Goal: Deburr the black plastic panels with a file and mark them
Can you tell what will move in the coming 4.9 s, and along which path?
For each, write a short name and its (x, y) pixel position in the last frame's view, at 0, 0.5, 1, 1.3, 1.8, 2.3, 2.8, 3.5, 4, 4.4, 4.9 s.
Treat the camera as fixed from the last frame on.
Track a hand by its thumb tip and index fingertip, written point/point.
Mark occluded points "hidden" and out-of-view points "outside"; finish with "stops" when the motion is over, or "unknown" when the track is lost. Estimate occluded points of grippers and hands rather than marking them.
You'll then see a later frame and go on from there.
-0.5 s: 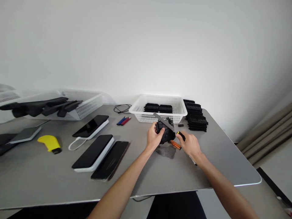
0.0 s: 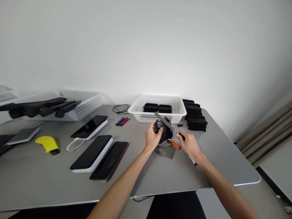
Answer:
black plastic panel: (163, 130) (168, 131) (173, 131) (173, 131) (167, 127) (169, 127) (168, 127) (164, 126) (164, 126) (160, 125) (160, 123)
metal file with yellow and black handle: (172, 129) (182, 123) (192, 121) (188, 119) (184, 122) (179, 133) (180, 133) (186, 130) (185, 129) (184, 130) (185, 138)
left hand: (163, 129)/(159, 126) (168, 130)/(162, 129) (163, 127)/(166, 128) (168, 128)/(166, 127) (163, 130)/(162, 125) (164, 132)/(164, 124) (163, 131)/(163, 124) (161, 127)/(160, 124) (161, 127)/(157, 122) (158, 126)/(153, 122) (157, 125)/(152, 122)
right hand: (177, 135)/(179, 140) (180, 129)/(180, 135) (183, 129)/(188, 131) (186, 127)/(186, 133) (188, 128)/(188, 132) (181, 132)/(190, 140) (183, 132)/(191, 140) (188, 130)/(194, 136) (188, 128)/(193, 136) (185, 134)/(187, 137) (186, 140)/(187, 140)

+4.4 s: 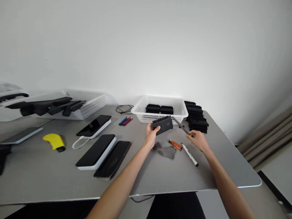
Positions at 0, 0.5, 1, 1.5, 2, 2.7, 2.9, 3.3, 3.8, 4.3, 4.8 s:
metal file with yellow and black handle: (186, 131) (187, 139) (186, 139) (187, 140) (191, 142) (191, 142) (191, 142) (191, 142) (188, 141) (197, 134) (173, 127)
grey sandpaper piece: (165, 151) (165, 151) (165, 151) (165, 151) (165, 152) (180, 130) (179, 136) (177, 146) (173, 153) stops
left hand: (160, 126)/(155, 122) (159, 126)/(154, 122) (159, 126)/(154, 122) (159, 126)/(154, 122) (159, 126)/(154, 121) (160, 125)/(155, 119) (161, 125)/(157, 119) (158, 123)/(155, 120) (159, 125)/(153, 120) (162, 126)/(159, 120) (168, 135)/(167, 130)
right hand: (187, 135)/(189, 138) (187, 141)/(188, 142) (188, 142)/(188, 141) (188, 142)/(189, 141) (170, 145)/(169, 142) (179, 128)/(179, 124) (177, 128)/(177, 123) (174, 140)/(171, 139) (191, 143)/(191, 140) (201, 140)/(200, 136) (165, 128)/(168, 128)

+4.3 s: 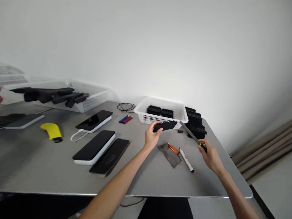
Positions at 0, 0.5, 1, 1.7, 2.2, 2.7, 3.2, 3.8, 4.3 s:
black plastic panel: (165, 126) (166, 130) (166, 133) (164, 133) (164, 132) (163, 132) (167, 133) (165, 131) (169, 131)
metal file with yellow and black handle: (196, 140) (177, 130) (175, 129) (183, 137) (186, 137) (184, 137) (181, 137) (180, 131) (183, 134)
left hand: (163, 129)/(161, 123) (167, 138)/(167, 133) (167, 136)/(164, 123) (162, 133)/(155, 129) (162, 132)/(154, 128) (162, 132)/(154, 128) (163, 134)/(157, 134) (164, 130)/(159, 124) (164, 133)/(161, 130)
right hand: (199, 146)/(198, 143) (167, 131)/(169, 131) (171, 139)/(169, 137) (183, 135)/(184, 140) (185, 136)/(187, 140) (185, 136)/(187, 140) (174, 129)/(176, 138) (174, 135)/(175, 132) (182, 135)/(187, 139)

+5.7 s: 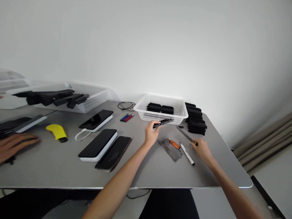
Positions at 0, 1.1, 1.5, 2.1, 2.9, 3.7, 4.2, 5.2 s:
black plastic panel: (163, 123) (165, 126) (162, 127) (158, 126) (159, 129) (162, 126) (168, 133) (156, 125)
grey sandpaper piece: (171, 150) (171, 150) (171, 150) (173, 151) (178, 134) (175, 142) (179, 128) (166, 134)
left hand: (161, 125)/(160, 124) (161, 124)/(161, 118) (158, 120)/(166, 122) (156, 122)/(162, 119) (149, 119)/(160, 121) (168, 134)/(159, 119) (160, 123)/(171, 126) (148, 118)/(158, 115)
right hand: (192, 143)/(191, 142) (171, 127)/(170, 125) (170, 133)/(170, 135) (165, 147)/(166, 141) (177, 130)/(177, 129) (172, 128)/(173, 134) (177, 126)/(176, 127) (171, 138)/(165, 131)

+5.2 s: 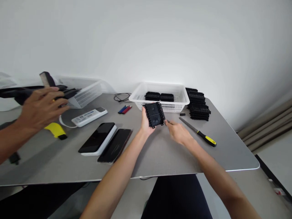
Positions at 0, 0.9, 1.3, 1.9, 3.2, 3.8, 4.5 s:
black plastic panel: (154, 114) (163, 119) (164, 118) (159, 116) (166, 121) (160, 117) (161, 116)
grey sandpaper piece: (166, 123) (171, 112) (173, 110) (165, 126) (168, 111) (163, 128) (163, 127)
left hand: (145, 107)/(155, 103) (153, 109)/(165, 107) (155, 109)/(166, 108) (148, 107)/(160, 105) (160, 111)/(170, 111) (149, 109)/(162, 107) (149, 109)/(163, 107)
right hand: (172, 127)/(165, 120) (174, 122)/(168, 111) (177, 119)/(170, 109) (170, 128)/(164, 126) (173, 119)/(169, 109) (167, 128)/(163, 126) (167, 129)/(162, 127)

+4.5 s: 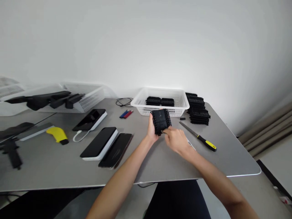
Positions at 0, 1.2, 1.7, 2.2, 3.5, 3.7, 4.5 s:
black plastic panel: (161, 121) (168, 127) (162, 122) (166, 123) (164, 123) (164, 123) (157, 122)
grey sandpaper piece: (163, 131) (167, 118) (166, 127) (162, 123) (170, 139) (174, 136) (170, 124)
left hand: (150, 114)/(163, 112) (160, 117)/(171, 116) (152, 114)/(165, 113) (160, 118)/(166, 121) (161, 116)/(163, 114) (164, 117)/(163, 116) (159, 115)/(156, 114)
right hand: (168, 134)/(163, 132) (170, 127)/(165, 117) (171, 129)/(165, 128) (164, 133)/(158, 123) (170, 126)/(165, 116) (175, 123)/(170, 116) (172, 131)/(166, 125)

